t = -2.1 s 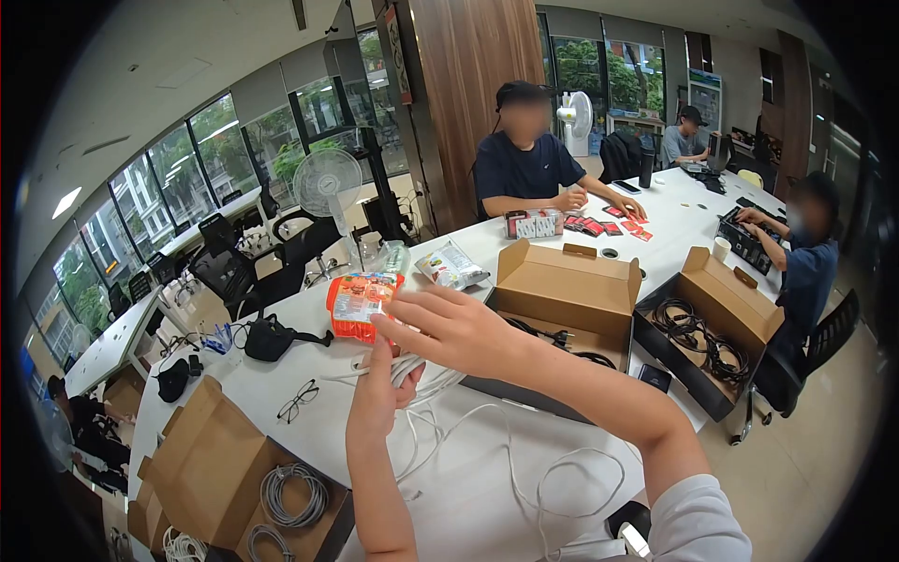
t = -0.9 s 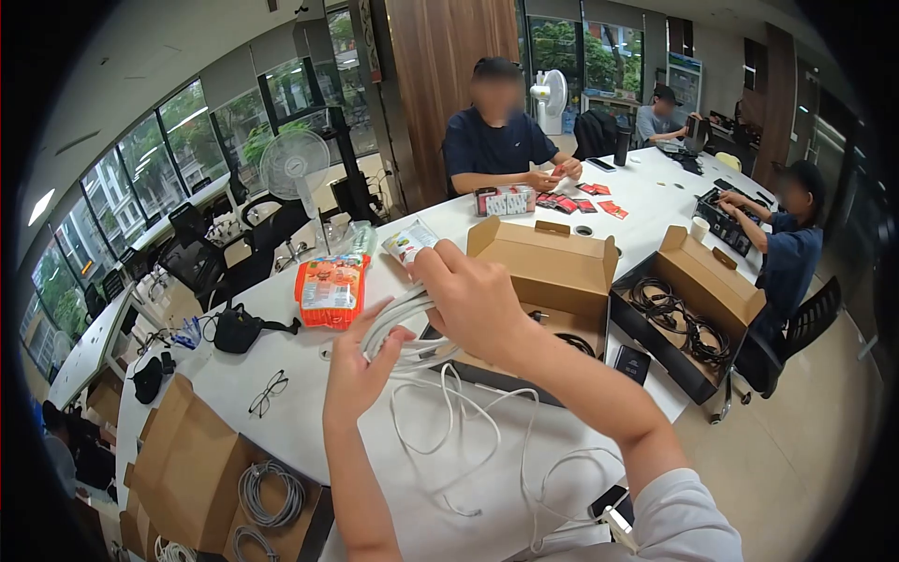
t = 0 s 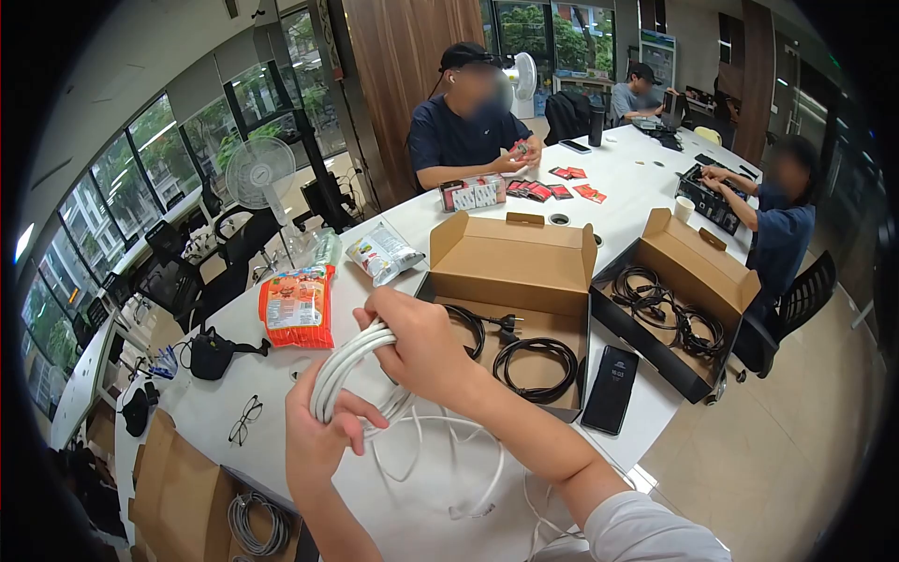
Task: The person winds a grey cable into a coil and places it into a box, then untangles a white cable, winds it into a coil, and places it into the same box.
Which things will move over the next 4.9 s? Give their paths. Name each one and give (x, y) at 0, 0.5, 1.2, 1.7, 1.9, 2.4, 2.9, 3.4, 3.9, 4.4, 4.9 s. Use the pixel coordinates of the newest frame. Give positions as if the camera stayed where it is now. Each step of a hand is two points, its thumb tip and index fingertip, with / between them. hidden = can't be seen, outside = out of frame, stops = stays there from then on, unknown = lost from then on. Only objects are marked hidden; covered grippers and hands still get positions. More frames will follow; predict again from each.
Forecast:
thick light-grey cable: (357, 372) (399, 363) (188, 355) (139, 430) (139, 431) (144, 414) (137, 424) (137, 431) (144, 415) (214, 329) (336, 329)
thin white cable: (457, 447) (457, 447) (422, 412) (402, 439) (400, 442) (358, 387) (425, 477) (419, 405) (433, 384) stops
left hand: (348, 423)/(362, 391) (347, 412)/(367, 435) (156, 407)/(203, 434) (138, 482)/(184, 482) (142, 485)/(188, 482) (146, 459)/(198, 468) (136, 464)/(184, 470) (136, 477)/(179, 474) (137, 462)/(180, 465) (197, 395)/(233, 413) (285, 351)/(314, 396)
right hand: (368, 320)/(380, 319) (394, 316)/(404, 302) (403, 387)/(387, 359) (388, 428)/(372, 412) (386, 441)/(378, 434) (352, 384)/(346, 378) (426, 460)/(407, 465) (411, 407)/(403, 402) (367, 445)/(330, 404) (399, 282)/(363, 296) (425, 253)/(394, 275)

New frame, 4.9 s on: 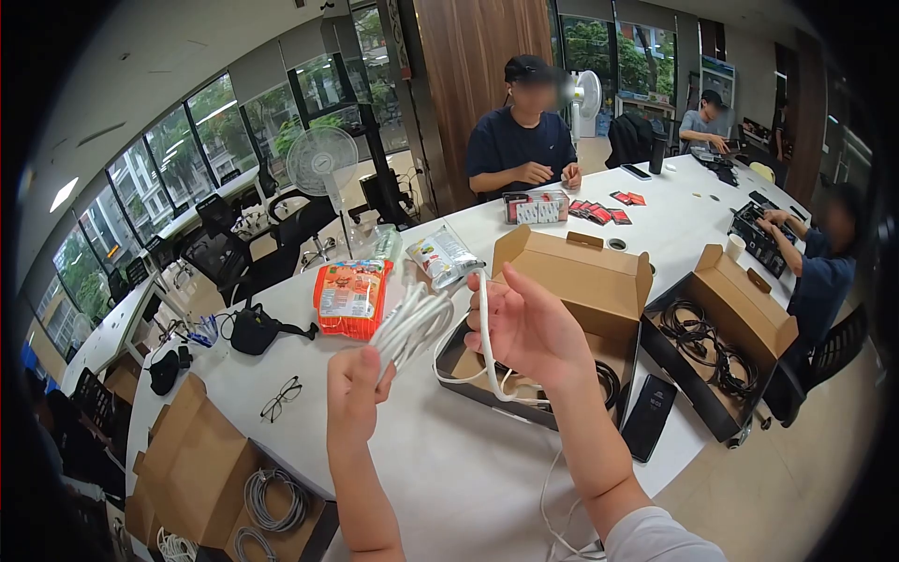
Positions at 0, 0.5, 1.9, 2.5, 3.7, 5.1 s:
thick light-grey cable: (414, 326) (432, 327) (316, 308) (319, 313) (388, 332) (410, 350)
left hand: (362, 341)/(378, 387) (423, 345)/(419, 378) (259, 337)/(295, 353) (260, 348)/(297, 366) (306, 342)/(328, 376) (323, 330)/(333, 365)
right hand: (509, 265)/(477, 282) (454, 315)/(459, 329) (410, 386)/(402, 365) (419, 336)/(409, 359) (409, 351)/(410, 357) (479, 432)/(426, 399)

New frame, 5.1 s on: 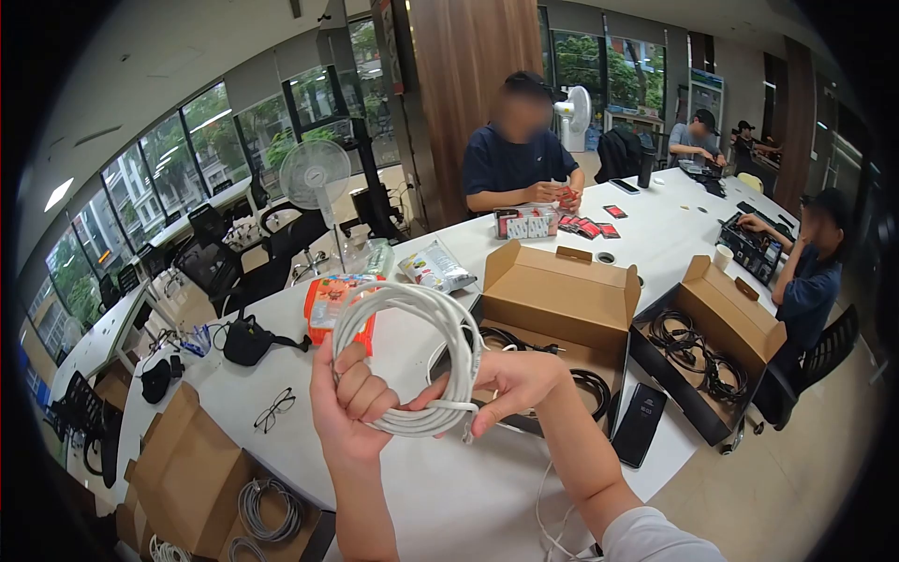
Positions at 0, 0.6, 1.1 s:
thick light-grey cable: (407, 358) (381, 347) (357, 355)
left hand: (322, 340)/(332, 373) (308, 348)/(323, 380) (289, 353)/(301, 377)
right hand: (475, 437)/(423, 405) (433, 373)/(413, 349) (432, 355)/(407, 341)

